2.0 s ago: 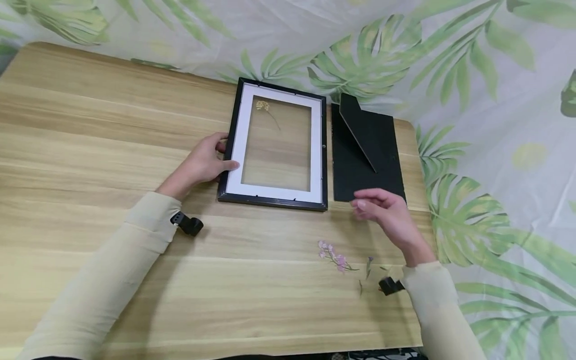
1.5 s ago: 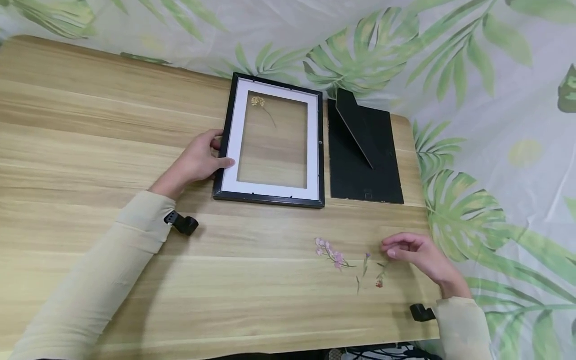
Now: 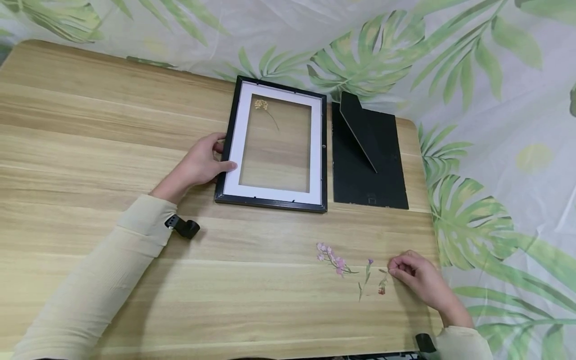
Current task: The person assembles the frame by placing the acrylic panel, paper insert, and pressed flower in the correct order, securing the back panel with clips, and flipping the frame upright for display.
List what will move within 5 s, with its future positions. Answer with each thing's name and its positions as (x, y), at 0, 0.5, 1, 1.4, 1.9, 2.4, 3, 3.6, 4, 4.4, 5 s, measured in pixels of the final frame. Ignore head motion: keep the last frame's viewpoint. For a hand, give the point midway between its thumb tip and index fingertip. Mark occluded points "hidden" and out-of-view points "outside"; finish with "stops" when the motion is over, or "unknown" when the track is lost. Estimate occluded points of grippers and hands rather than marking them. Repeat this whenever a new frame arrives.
small red pressed flower: (383, 281) (382, 280) (382, 279) (378, 273) (377, 273) (378, 271) (379, 266) (382, 266) (391, 248) (366, 234) (364, 230)
right hand: (378, 269) (381, 267) (382, 267) (380, 268) (382, 267) (381, 269) (380, 269) (390, 266) (396, 254) (379, 230) (359, 220)

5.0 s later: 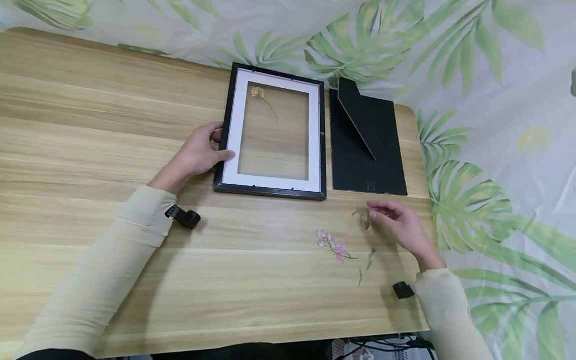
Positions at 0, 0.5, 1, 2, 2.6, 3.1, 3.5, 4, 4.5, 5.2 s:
small red pressed flower: (364, 218) (364, 218) (363, 218) (363, 219) (352, 215) (354, 209) (349, 200) (337, 173) (316, 139) (296, 106)
right hand: (358, 209) (359, 204) (347, 205) (347, 206) (353, 205) (358, 200) (354, 193) (341, 166) (321, 133) (301, 103)

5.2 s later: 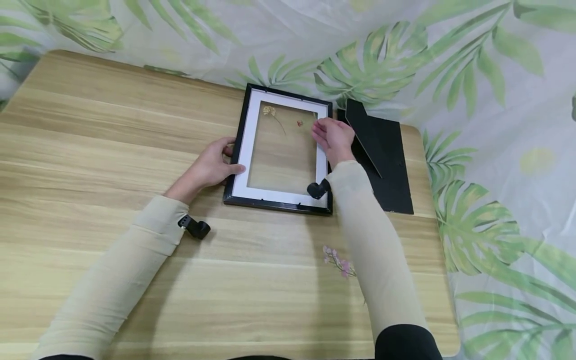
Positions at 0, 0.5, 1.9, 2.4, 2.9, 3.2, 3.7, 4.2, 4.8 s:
right hand: (310, 121) (301, 121) (311, 132) (329, 161) (348, 208) (350, 236) (349, 263) (349, 270) (349, 273)

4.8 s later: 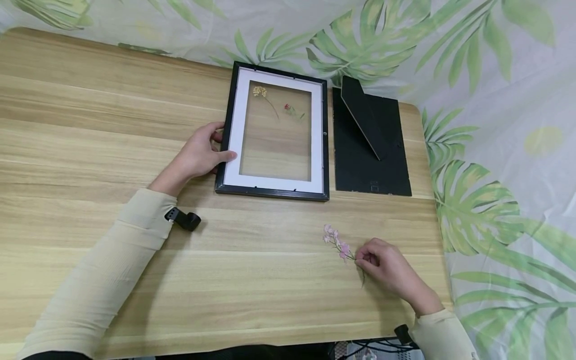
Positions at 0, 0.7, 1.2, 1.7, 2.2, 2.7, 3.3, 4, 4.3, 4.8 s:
pink pressed flower sprig: (338, 243) (340, 241) (334, 252) (331, 255) (324, 239) (315, 211) (304, 174) (282, 135) (272, 124) (268, 125)
right hand: (346, 260) (347, 261) (346, 255) (344, 253) (339, 240) (331, 216) (318, 184) (296, 146) (285, 134) (278, 131)

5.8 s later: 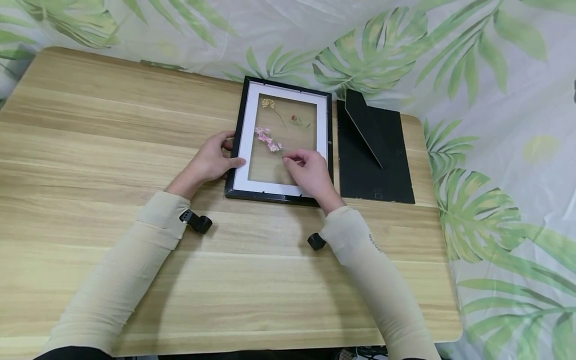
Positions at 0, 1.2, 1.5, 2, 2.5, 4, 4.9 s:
thin purple pressed flower: (372, 274) (372, 274) (372, 274) (372, 274) (372, 274) (379, 266) (372, 230)
right hand: (273, 159) (271, 154) (267, 155) (270, 152) (311, 166) (362, 276) (362, 238)

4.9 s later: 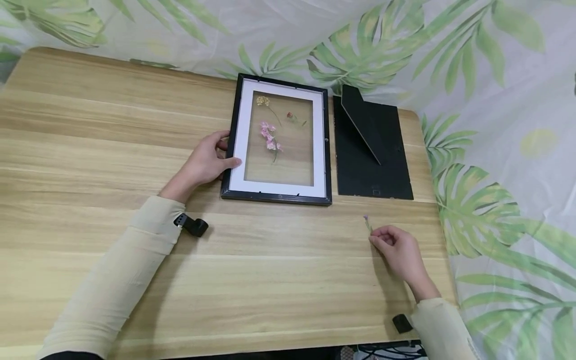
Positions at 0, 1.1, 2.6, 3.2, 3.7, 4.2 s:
thin purple pressed flower: (370, 228) (367, 225) (361, 231) (359, 225) (355, 219) (348, 199)
right hand: (360, 236) (360, 234) (365, 245) (362, 243) (355, 229) (346, 213)

